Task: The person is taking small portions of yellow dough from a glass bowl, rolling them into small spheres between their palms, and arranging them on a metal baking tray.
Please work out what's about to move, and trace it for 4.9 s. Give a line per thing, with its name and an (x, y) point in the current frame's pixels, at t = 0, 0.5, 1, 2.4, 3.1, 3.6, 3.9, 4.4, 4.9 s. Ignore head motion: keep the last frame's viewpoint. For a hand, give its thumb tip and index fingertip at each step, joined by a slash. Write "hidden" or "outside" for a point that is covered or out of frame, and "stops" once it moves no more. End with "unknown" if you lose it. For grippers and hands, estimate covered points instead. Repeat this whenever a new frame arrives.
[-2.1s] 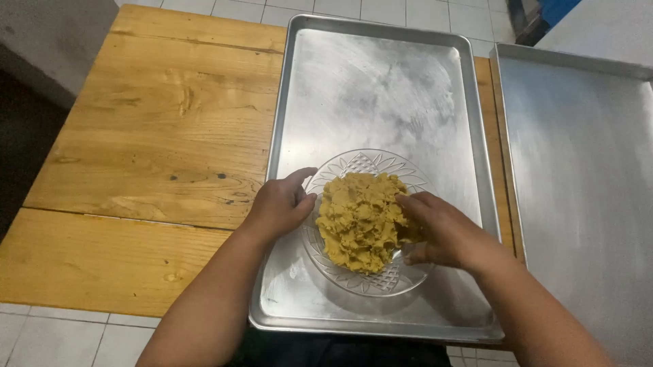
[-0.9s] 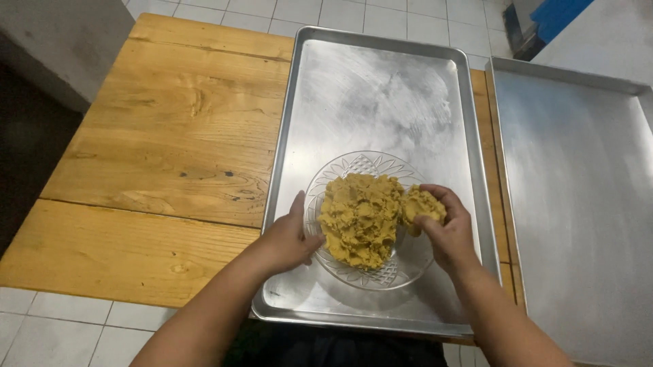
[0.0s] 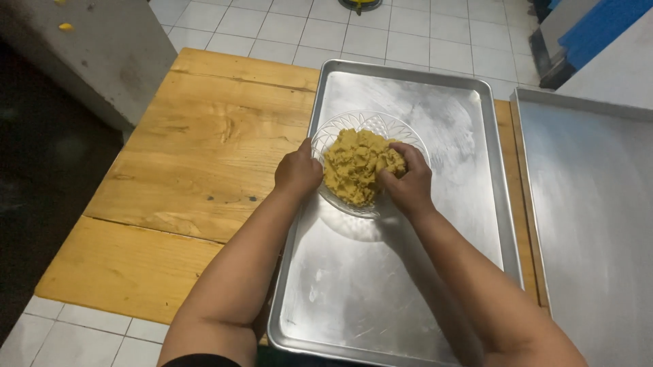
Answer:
large lump of yellow dough: (393, 163) (382, 204) (373, 250) (367, 300) (349, 262) (351, 250) (352, 242) (338, 260) (360, 282)
left hand: (314, 163)/(309, 144) (348, 190)/(371, 184) (371, 222)/(387, 228) (340, 208)/(347, 214) (337, 204)/(340, 203) (338, 209)/(340, 202) (329, 222)/(345, 200) (315, 210)/(333, 188) (326, 201)/(328, 193)
right hand: (385, 171)/(392, 144) (421, 185)/(382, 173) (396, 254)/(370, 220) (359, 327)/(349, 303) (341, 274)/(334, 253) (333, 291)/(339, 288) (353, 264)/(343, 230) (328, 276)/(324, 269) (364, 293)/(351, 265)

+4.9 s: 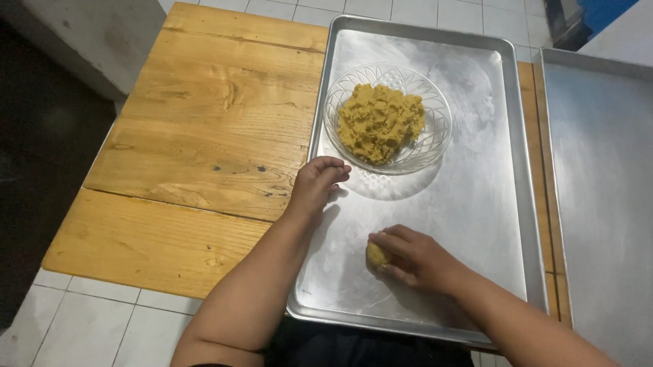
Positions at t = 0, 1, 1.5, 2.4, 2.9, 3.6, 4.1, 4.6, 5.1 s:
large lump of yellow dough: (379, 255) (386, 215) (355, 223) (350, 212) (347, 214) (351, 210) (353, 211) stops
small yellow dough ball: hidden hidden hidden hidden hidden hidden hidden (365, 226) (409, 261)
left hand: (343, 172)/(344, 163) (329, 163)/(329, 156) (330, 162)/(330, 155) (330, 162)/(330, 156) (335, 163)/(335, 157) (359, 188)/(357, 173) (361, 189)/(359, 175) (368, 177)/(395, 181) (367, 186)/(437, 205)
right hand: (383, 266)/(369, 238) (365, 220)/(365, 206) (339, 235)/(340, 197) (344, 231)/(331, 208) (344, 242)/(342, 194) (361, 214)/(360, 206) (373, 214)/(367, 204) (365, 230)/(367, 216) (428, 259)/(404, 178)

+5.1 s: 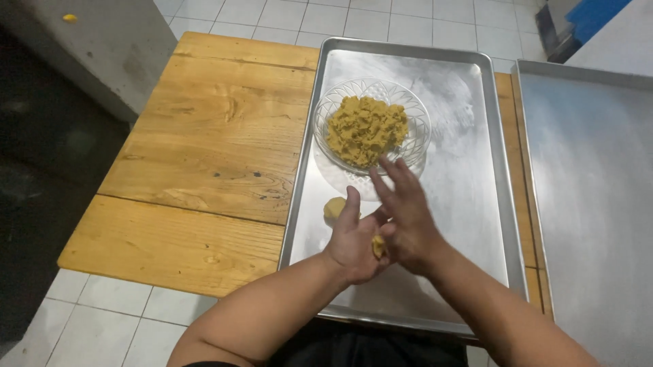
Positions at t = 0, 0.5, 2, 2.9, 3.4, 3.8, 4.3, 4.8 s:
small yellow dough ball: (379, 246) hidden hidden hidden (390, 248) (410, 236) (437, 219) (465, 203)
left hand: (341, 181)/(405, 196) (361, 189)/(437, 202) (360, 200)/(427, 212) (361, 195)/(409, 210) (346, 194)/(411, 199) (343, 186)/(396, 195) (324, 166)/(339, 154) (324, 167)/(334, 163)
right hand: (390, 239)/(372, 172) (362, 304)/(374, 213) (357, 268)/(373, 195) (363, 294)/(371, 220) (457, 213)/(409, 181) (408, 248)/(392, 240) (427, 216)/(430, 205) (347, 224)/(344, 211)

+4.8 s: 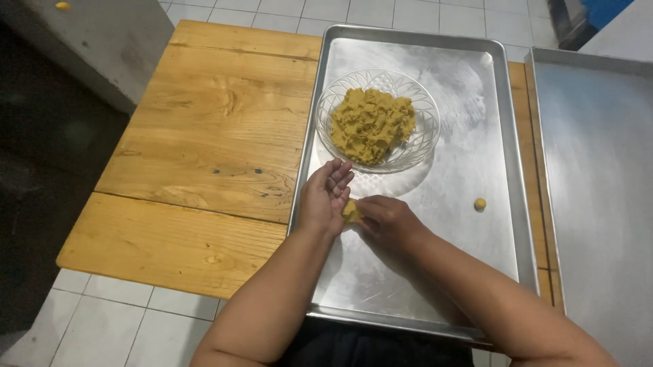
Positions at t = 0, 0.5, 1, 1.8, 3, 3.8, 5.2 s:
small yellow dough ball: hidden (374, 208) (364, 222) hidden (338, 203) hidden hidden
left hand: (330, 163)/(340, 159) (341, 168)/(350, 163) (352, 176)/(396, 180) (359, 174)/(419, 190) (292, 164)/(351, 149) (345, 306)/(366, 196) (354, 195)/(431, 208)
right hand: (354, 223)/(350, 210) (367, 217)/(363, 207) (365, 234)/(367, 224) (380, 253)/(381, 168) (357, 219)/(359, 220) (361, 267)/(382, 189) (377, 270)/(401, 199)

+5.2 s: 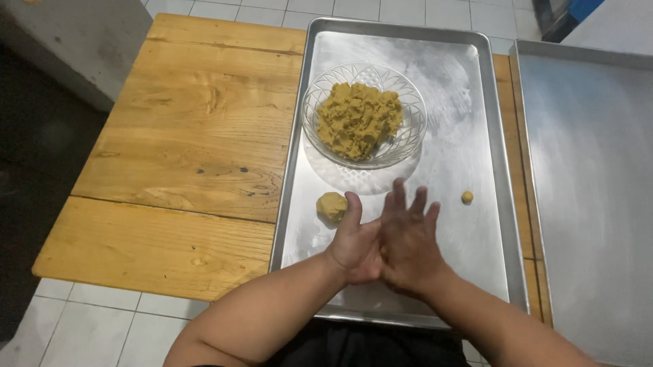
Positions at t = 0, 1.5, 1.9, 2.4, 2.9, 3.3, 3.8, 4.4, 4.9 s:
small yellow dough ball: hidden hidden hidden (367, 210) (357, 222) hidden hidden hidden hidden
left hand: (341, 193)/(419, 202) (295, 163)/(311, 159) (305, 162)/(321, 160) (334, 168)/(357, 161) (334, 170)/(393, 177) (330, 184)/(384, 193) (342, 188)/(416, 196) (349, 186)/(409, 196) (345, 189)/(407, 199)
right hand: (366, 267)/(388, 194) (348, 220)/(343, 203) (352, 212)/(349, 212) (382, 226)/(366, 202) (386, 235)/(373, 229) (349, 286)/(355, 204) (369, 230)/(391, 176) (334, 312)/(343, 227) (361, 295)/(380, 214)

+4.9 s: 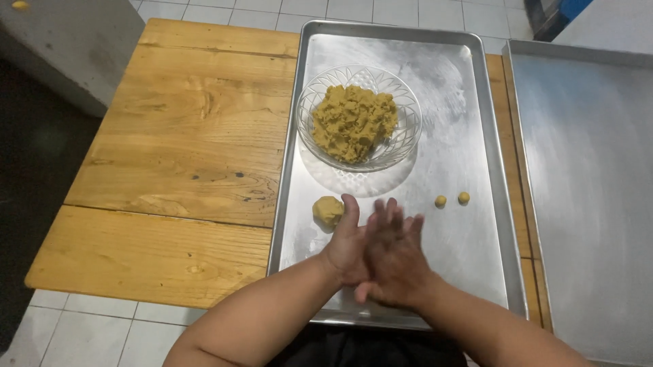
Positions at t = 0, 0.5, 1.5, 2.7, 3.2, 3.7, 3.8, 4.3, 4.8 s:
small yellow dough ball: hidden (389, 248) hidden (450, 223) stops
small yellow dough piece: hidden hidden hidden hidden (356, 220) (358, 228) (358, 228) (307, 196) (324, 209)
left hand: (341, 193)/(404, 202) (344, 198)/(419, 210) (330, 190)/(384, 191) (307, 169)/(316, 164) (342, 178)/(366, 177) (339, 182)/(389, 190) (343, 181)/(389, 187) (275, 161)/(299, 149) (278, 172)/(336, 156)
right hand: (358, 300)/(376, 218) (378, 257)/(408, 185) (403, 245)/(396, 236) (344, 225)/(339, 221) (361, 226)/(357, 211) (376, 233)/(368, 221) (366, 239)/(364, 222) (350, 192)/(345, 189) (375, 200)/(368, 196)

